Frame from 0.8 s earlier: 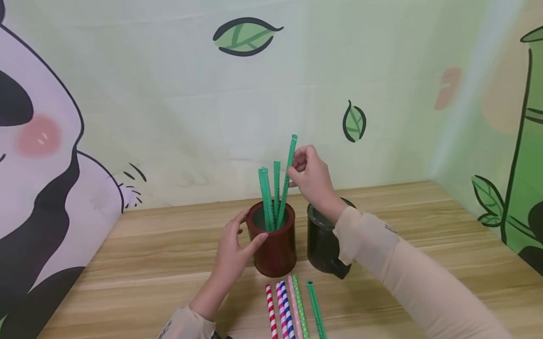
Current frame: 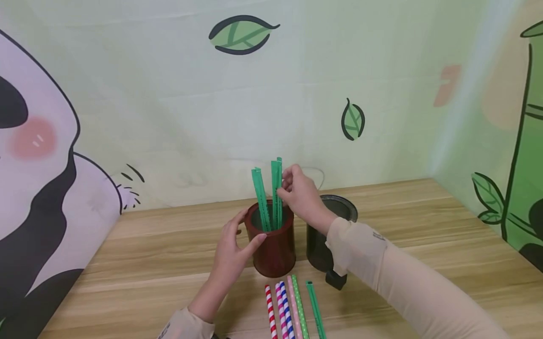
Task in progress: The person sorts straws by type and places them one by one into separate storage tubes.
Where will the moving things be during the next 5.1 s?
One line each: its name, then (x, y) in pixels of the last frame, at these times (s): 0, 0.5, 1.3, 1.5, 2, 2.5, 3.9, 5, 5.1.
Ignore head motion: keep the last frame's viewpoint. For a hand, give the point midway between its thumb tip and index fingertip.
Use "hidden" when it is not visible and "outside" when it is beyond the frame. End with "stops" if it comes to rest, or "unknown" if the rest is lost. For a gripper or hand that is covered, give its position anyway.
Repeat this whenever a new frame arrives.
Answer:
right hand: (276, 182) (276, 185) (281, 183) (285, 181) (294, 185) (302, 206) (307, 270) (305, 292) (305, 292)

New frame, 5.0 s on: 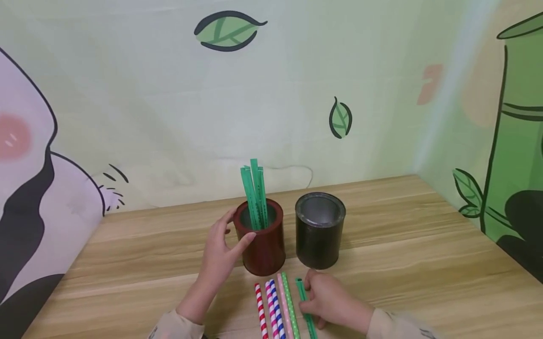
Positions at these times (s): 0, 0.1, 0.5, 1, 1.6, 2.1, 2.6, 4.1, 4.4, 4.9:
green wrapped straw: (307, 312) (307, 312) (309, 311) (312, 312) (313, 308) (317, 293) (323, 278) (296, 182) (292, 163) (282, 169)
right hand: (295, 290) (295, 290) (297, 290) (299, 289) (299, 282) (302, 260) (302, 234) (295, 141) (298, 129) (288, 138)

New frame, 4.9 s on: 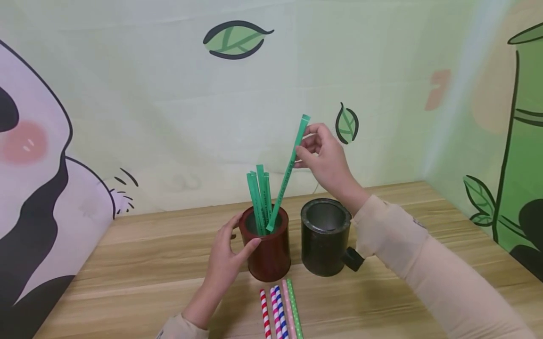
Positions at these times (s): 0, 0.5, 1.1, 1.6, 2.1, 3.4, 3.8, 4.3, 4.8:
green wrapped straw: (288, 174) (282, 186) (275, 203) (272, 206) (268, 205) hidden hidden hidden hidden
left hand: (251, 221) (251, 221) (251, 222) (251, 221) (252, 222) (256, 235) (273, 268) (267, 290) (265, 296)
right hand: (293, 144) (282, 162) (271, 184) (267, 191) (271, 192) (306, 194) (316, 199) (319, 206) (317, 212)

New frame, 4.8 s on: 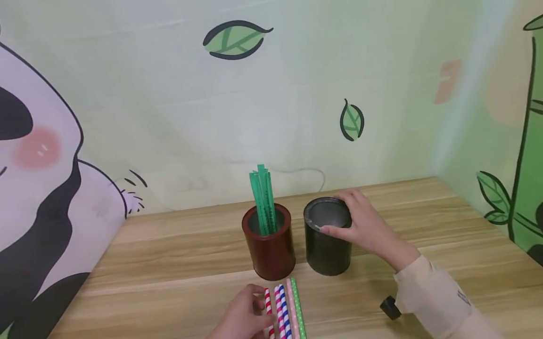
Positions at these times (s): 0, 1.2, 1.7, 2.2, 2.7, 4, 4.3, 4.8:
red and white striped straw: (270, 315) (266, 317) (265, 314) (268, 303) (271, 282) (311, 193) (318, 201) (325, 212)
left hand: (269, 294) (268, 298) (266, 296) (269, 277) (270, 241) (299, 172) (312, 186) (319, 203)

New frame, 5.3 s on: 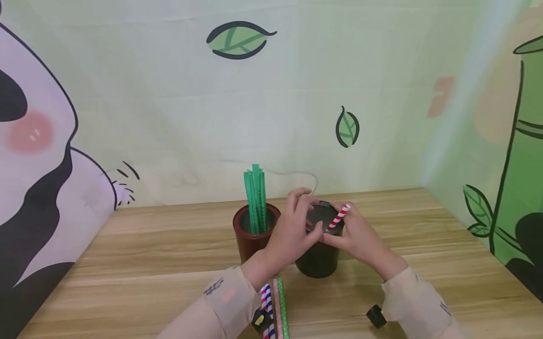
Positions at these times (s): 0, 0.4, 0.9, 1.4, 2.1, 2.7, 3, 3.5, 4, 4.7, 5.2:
pink and white striped straw: (264, 302) (264, 302) (264, 302) (264, 302) (264, 302) (264, 302) (276, 317) (274, 316) (271, 315) (271, 309) (271, 298)
left hand: (313, 208) (306, 209) (292, 229) (275, 262) (263, 295) (264, 304) (265, 304) (264, 305) (264, 303) (265, 296) (267, 280)

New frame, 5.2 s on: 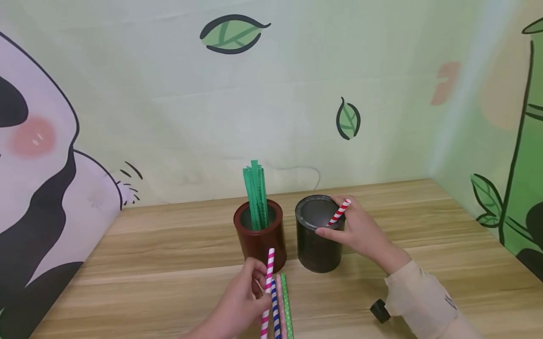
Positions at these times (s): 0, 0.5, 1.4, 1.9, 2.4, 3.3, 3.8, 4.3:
pink and white striped straw: (267, 295) (268, 281) (280, 212) (285, 179) (297, 177) (316, 198) (328, 210) (328, 210)
left hand: (269, 276) (267, 250) (276, 191) (279, 164) (294, 163) (311, 193) (316, 199) (315, 195)

